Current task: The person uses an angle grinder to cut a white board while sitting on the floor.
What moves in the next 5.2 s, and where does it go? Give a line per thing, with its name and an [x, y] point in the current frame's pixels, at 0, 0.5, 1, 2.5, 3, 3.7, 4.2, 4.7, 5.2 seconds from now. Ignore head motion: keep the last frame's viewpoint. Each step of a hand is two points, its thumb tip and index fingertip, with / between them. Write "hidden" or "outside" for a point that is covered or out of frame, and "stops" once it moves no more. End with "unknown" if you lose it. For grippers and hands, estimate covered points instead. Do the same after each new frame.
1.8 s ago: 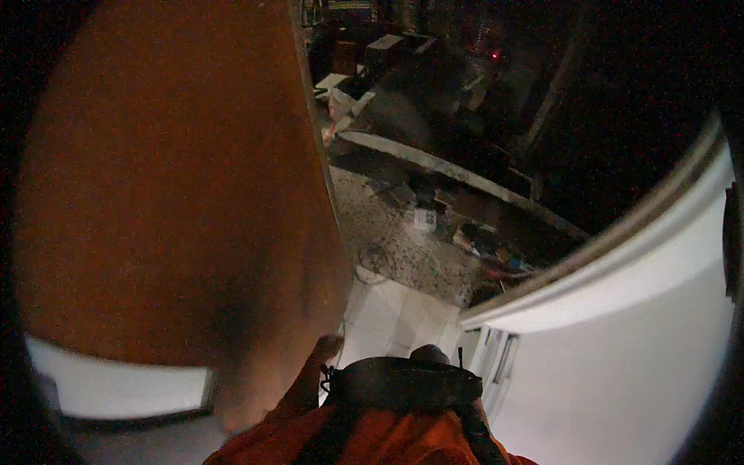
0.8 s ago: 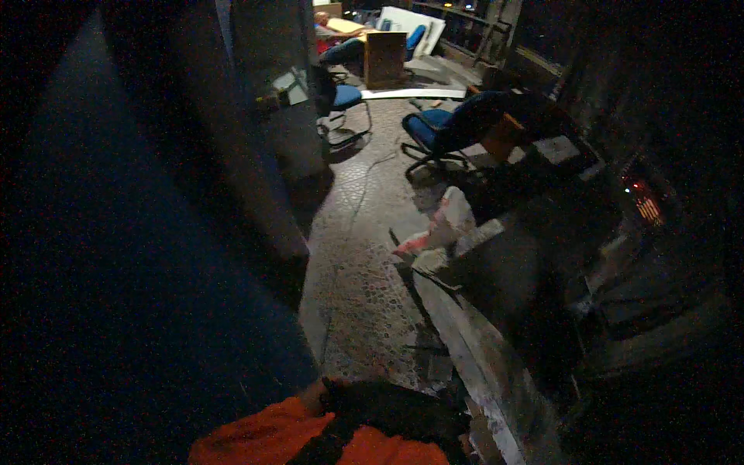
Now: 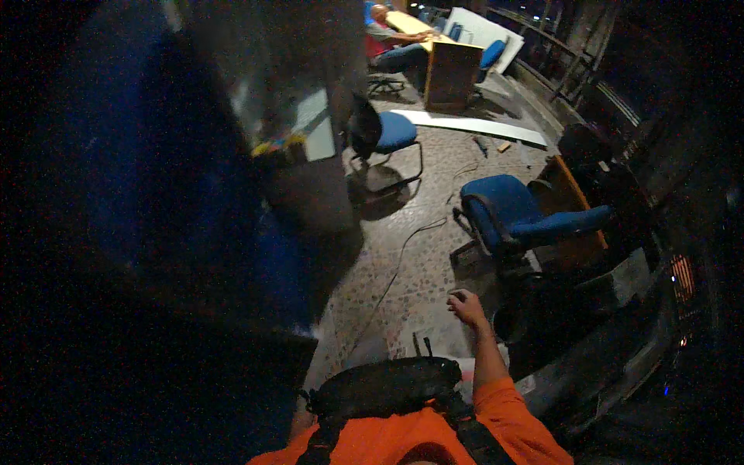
teal angle grinder with cord: [481, 145] [481, 145] [481, 145] [481, 145] [490, 147] [509, 130] [546, 134] [542, 133] [537, 133]
beige power strip with cable: [503, 146] [503, 146] [503, 146] [503, 146] [503, 146] [503, 146] [503, 146] [513, 146] [496, 127]
left hand: [321, 402]/[323, 406] [352, 219]/[352, 225] [402, 153]/[402, 158] [527, 115]/[527, 118] [500, 143]/[490, 147] [518, 130]/[510, 127] [501, 136]/[504, 135] [489, 139]/[486, 138] [486, 126]/[483, 127]
right hand: [448, 297]/[448, 298] [470, 316]/[470, 321] [502, 185]/[500, 189] [555, 131]/[557, 134] [527, 138]/[527, 140] [514, 125]/[512, 129] [546, 129]/[544, 131] [542, 128]/[540, 130] [537, 126]/[535, 129]

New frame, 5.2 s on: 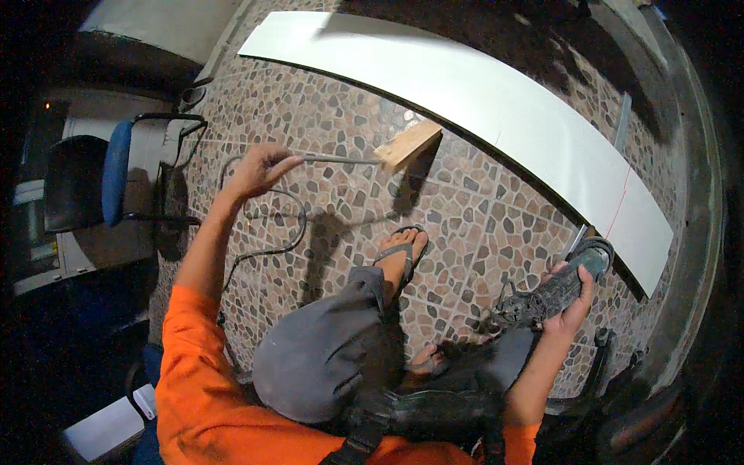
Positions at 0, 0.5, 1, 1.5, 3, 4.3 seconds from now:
teal angle grinder with cord: [560, 287] [574, 295] [566, 282] [610, 237] [549, 192] [625, 225]
beige power strip with cable: [408, 145] [378, 144] [386, 162] [380, 229] stops
left hand: [297, 162]/[286, 163] [310, 186]/[308, 197] [329, 241]/[309, 233] [613, 305]/[605, 227] [593, 115]/[602, 161] [622, 296]/[626, 212]
right hand: [583, 268]/[568, 265] [591, 281]/[583, 276] [571, 272]/[561, 266] [532, 264]/[582, 233] [581, 307]/[577, 297] [613, 334]/[601, 318]

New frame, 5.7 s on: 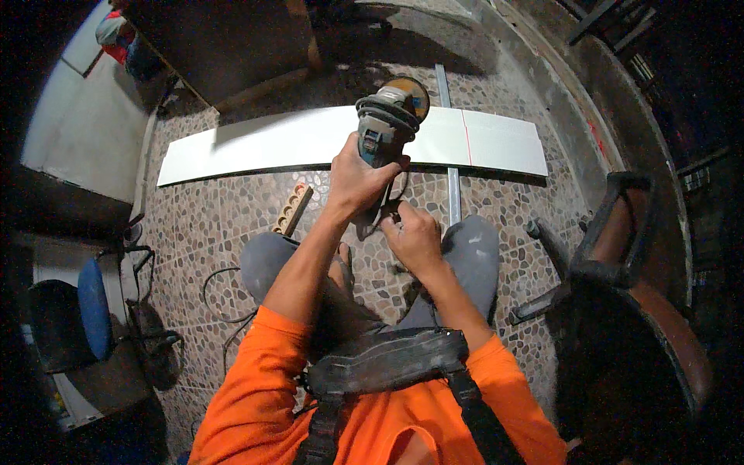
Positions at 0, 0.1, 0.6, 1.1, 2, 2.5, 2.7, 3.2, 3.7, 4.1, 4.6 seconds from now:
teal angle grinder with cord: [381, 139] [389, 136] [400, 140] [390, 130] [386, 132] [362, 137] [358, 132] [357, 131] [401, 191] [362, 133] [398, 196]
left hand: [403, 161]/[377, 142] [406, 163]/[380, 141] [419, 165]/[391, 145] [420, 150]/[393, 136] [412, 157]/[380, 141] [379, 122]/[373, 129] [381, 118]/[367, 118] [379, 127]/[364, 126] [404, 225]/[392, 183] [381, 148]/[370, 139] [398, 235]/[399, 203]
right hand: [383, 216]/[396, 216] [385, 212]/[393, 211] [453, 174]/[433, 166] [475, 183]/[457, 165] [413, 237]/[411, 233] [405, 245]/[414, 243] [414, 239]/[422, 232] [490, 211]/[485, 214] [563, 140]/[550, 142] [509, 212]/[514, 204] [418, 167]/[408, 148]

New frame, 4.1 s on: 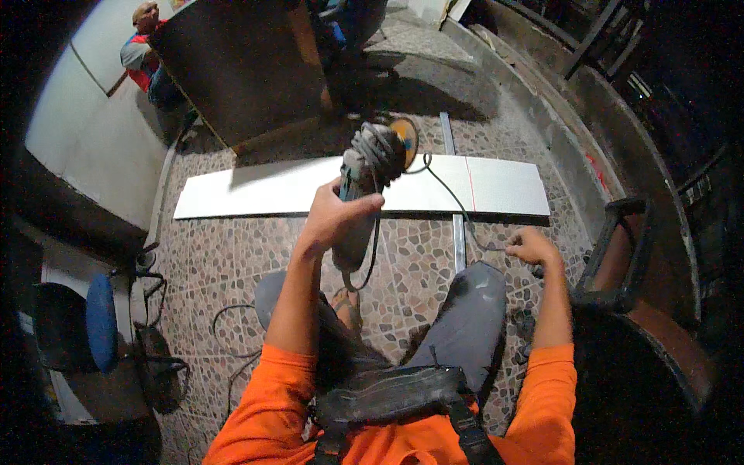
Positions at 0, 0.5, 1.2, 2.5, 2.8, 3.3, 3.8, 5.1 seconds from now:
teal angle grinder with cord: [364, 186] [396, 243] [382, 224] [375, 207] [309, 168] [176, 246] [205, 231] [487, 257]
left hand: [380, 199]/[371, 192] [395, 277]/[397, 249] [390, 249]/[387, 233] [376, 235]/[363, 216] [331, 164]/[308, 169] [171, 213]/[164, 219] [228, 213]/[212, 223] [167, 300]/[173, 299]
right hand: [505, 253]/[509, 246] [415, 216]/[406, 199] [452, 263]/[453, 264] [586, 194]/[579, 186] [535, 100]/[524, 94] [250, 14]/[222, 24] [296, 255]/[287, 214] [499, 245]/[483, 241]

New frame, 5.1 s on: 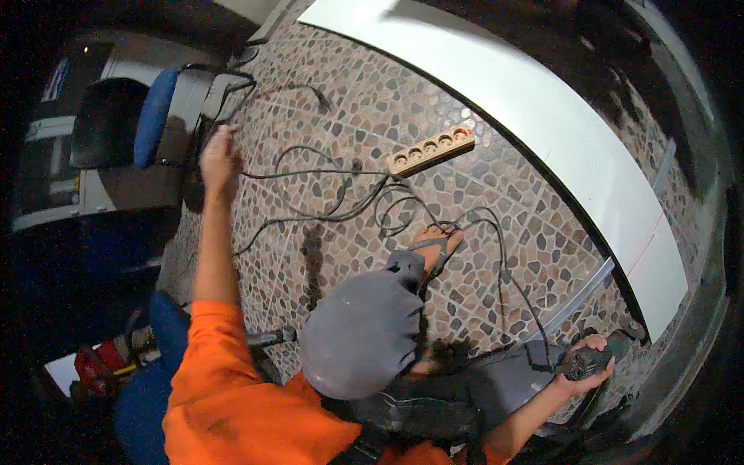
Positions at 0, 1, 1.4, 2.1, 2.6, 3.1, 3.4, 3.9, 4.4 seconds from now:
teal angle grinder with cord: [596, 355] [598, 356] [598, 357] [591, 368] [586, 379] [587, 376] [588, 379] [599, 353] [593, 350]
left hand: [224, 128]/[236, 127] [318, 245]/[311, 256] [290, 240]/[289, 245] [405, 154]/[401, 148] [417, 143]/[405, 147] [426, 145]/[411, 146] [428, 146]/[412, 145] [416, 138]/[403, 134] [422, 140]/[413, 135]
right hand: [612, 361]/[610, 336] [610, 359]/[611, 334] [611, 360]/[611, 333] [600, 374]/[607, 346] [598, 384]/[604, 358] [599, 381]/[604, 355] [599, 384]/[604, 357] [612, 353]/[610, 341] [613, 345]/[603, 337]

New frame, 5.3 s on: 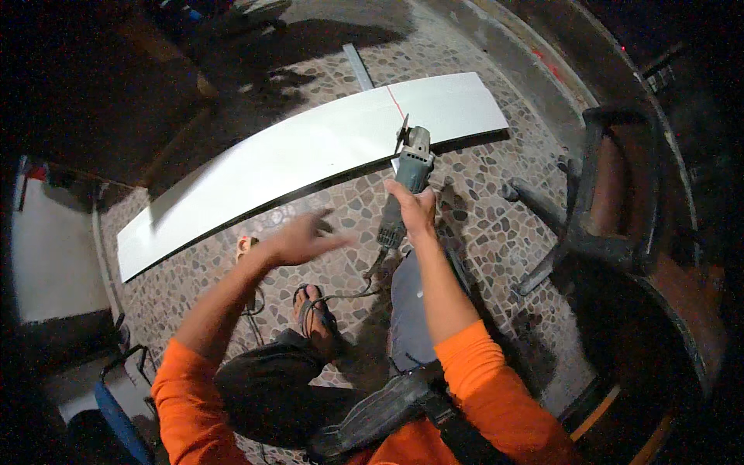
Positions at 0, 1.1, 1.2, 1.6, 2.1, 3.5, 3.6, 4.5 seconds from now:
teal angle grinder with cord: [408, 180] [456, 189] [461, 190] [461, 192] [451, 184] [496, 168] [488, 171] [461, 180]
left hand: [347, 241]/[329, 212] [452, 219]/[444, 233] [457, 221]/[446, 233] [460, 225]/[443, 235] [450, 217]/[426, 214] [322, 251]/[324, 246] [343, 215]/[333, 223] [281, 198]/[290, 207]
right hand: [388, 183]/[397, 185] [482, 185]/[451, 178] [485, 186]/[456, 179] [489, 185]/[455, 181] [480, 172]/[447, 172] [487, 178]/[499, 172] [476, 176]/[489, 171] [452, 186]/[461, 181]

